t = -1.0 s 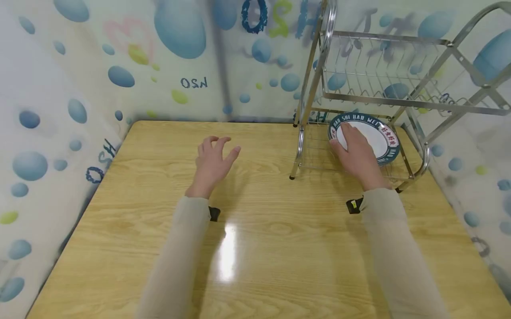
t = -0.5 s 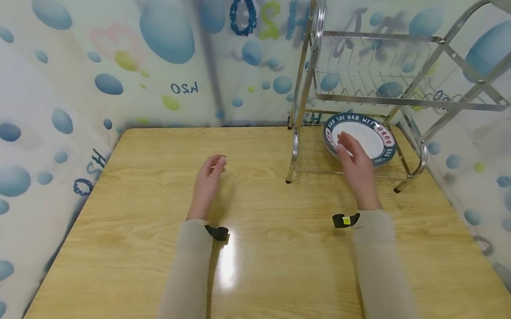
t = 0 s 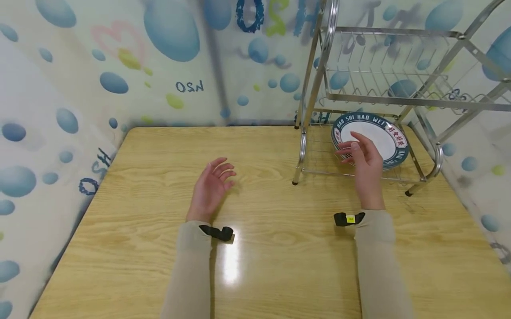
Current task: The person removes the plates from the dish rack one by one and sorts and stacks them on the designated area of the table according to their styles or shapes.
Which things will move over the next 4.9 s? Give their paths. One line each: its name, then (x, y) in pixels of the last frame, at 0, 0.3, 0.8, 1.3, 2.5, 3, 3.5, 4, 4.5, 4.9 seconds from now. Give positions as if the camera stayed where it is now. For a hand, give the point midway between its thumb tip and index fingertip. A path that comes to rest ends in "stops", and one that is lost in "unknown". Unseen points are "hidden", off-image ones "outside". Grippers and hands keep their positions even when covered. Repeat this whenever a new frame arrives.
white plate with teal lettered rim and small stain: (370, 140) (370, 140) (370, 140) (370, 140) (374, 143) (375, 140) (361, 141) (353, 146) (350, 151) (346, 156)
left hand: (214, 161) (217, 164) (226, 165) (233, 166) (251, 164) (253, 158) (262, 161) (266, 164) stops
right hand: (349, 138) (371, 136) (395, 141) (398, 149) (411, 151) (410, 148) (394, 143) (386, 138) (382, 139) (376, 139)

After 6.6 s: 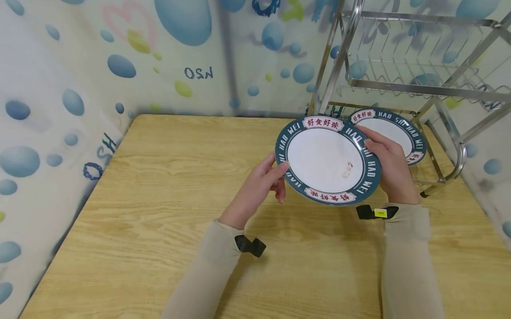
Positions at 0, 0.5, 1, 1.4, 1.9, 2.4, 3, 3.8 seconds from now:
white plate with teal lettered rim and small stain: (328, 160) (320, 160) (316, 159) (312, 159) (306, 156) (300, 161) (294, 167) (278, 175)
left hand: (286, 157) (279, 157) (276, 157) (271, 155) (266, 153) (259, 156) (255, 158) (242, 161)
right hand: (359, 132) (353, 134) (363, 133) (380, 136) (394, 136) (400, 140) (403, 143) (413, 148)

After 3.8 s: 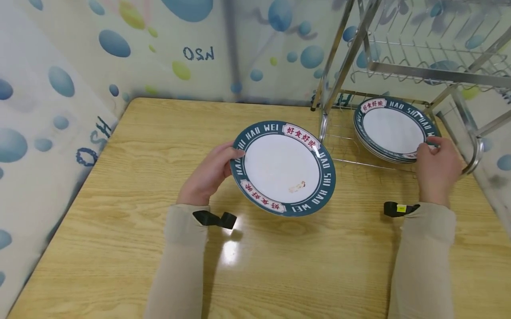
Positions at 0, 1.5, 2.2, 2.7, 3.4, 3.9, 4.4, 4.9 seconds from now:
white plate with teal lettered rim and small stain: (283, 168) (265, 170) (258, 172) (258, 152) (244, 139) (231, 138) (227, 139) (223, 141)
left hand: (244, 152) (228, 159) (226, 158) (226, 159) (215, 148) (203, 148) (201, 148) (195, 149)
right hand: (426, 142) (420, 146) (425, 146) (431, 146) (436, 145) stops

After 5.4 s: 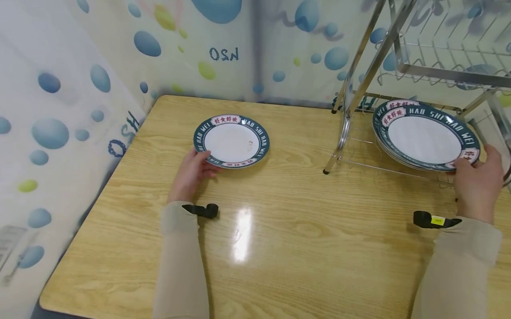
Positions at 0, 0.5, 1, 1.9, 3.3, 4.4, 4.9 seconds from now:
white plate with teal lettered rim and small stain: (232, 142) (222, 141) (220, 144) (215, 144) stops
left hand: (204, 146) (195, 149) (192, 149) (185, 150) (175, 153) stops

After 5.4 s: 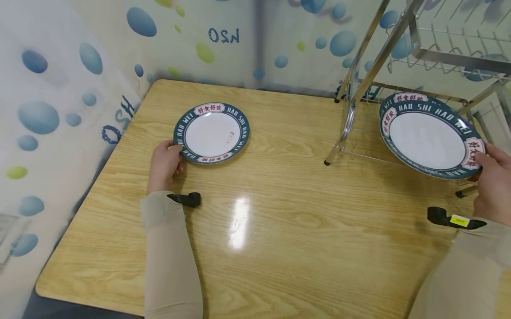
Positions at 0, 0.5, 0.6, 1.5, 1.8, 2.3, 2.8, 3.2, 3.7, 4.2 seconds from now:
white plate with teal lettered rim: (432, 139) (433, 143) (433, 144) (430, 138) (418, 139) (406, 141) (396, 145) (388, 146) (372, 147) (361, 148)
left hand: (174, 143) (172, 140) (170, 138) (178, 127) (202, 122) (232, 127) (251, 128) (264, 129) (285, 130) (292, 131)
right hand: (477, 145) (478, 144) (478, 143) (471, 137) (458, 133) (450, 128) (440, 126) (428, 125) (412, 123) (400, 123)

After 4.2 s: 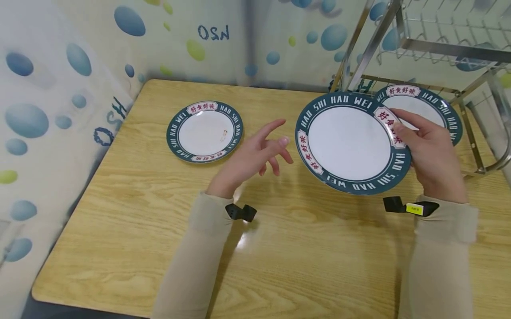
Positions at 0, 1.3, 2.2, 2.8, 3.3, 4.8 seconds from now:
white plate with teal lettered rim: (353, 143) (335, 142) (331, 139) (328, 139) (328, 138) (288, 123)
left hand: (283, 128) (292, 133) (287, 135) (284, 133) (283, 133) (247, 122)
right hand: (391, 117) (374, 118) (385, 113) (417, 112) (429, 117) (452, 130)

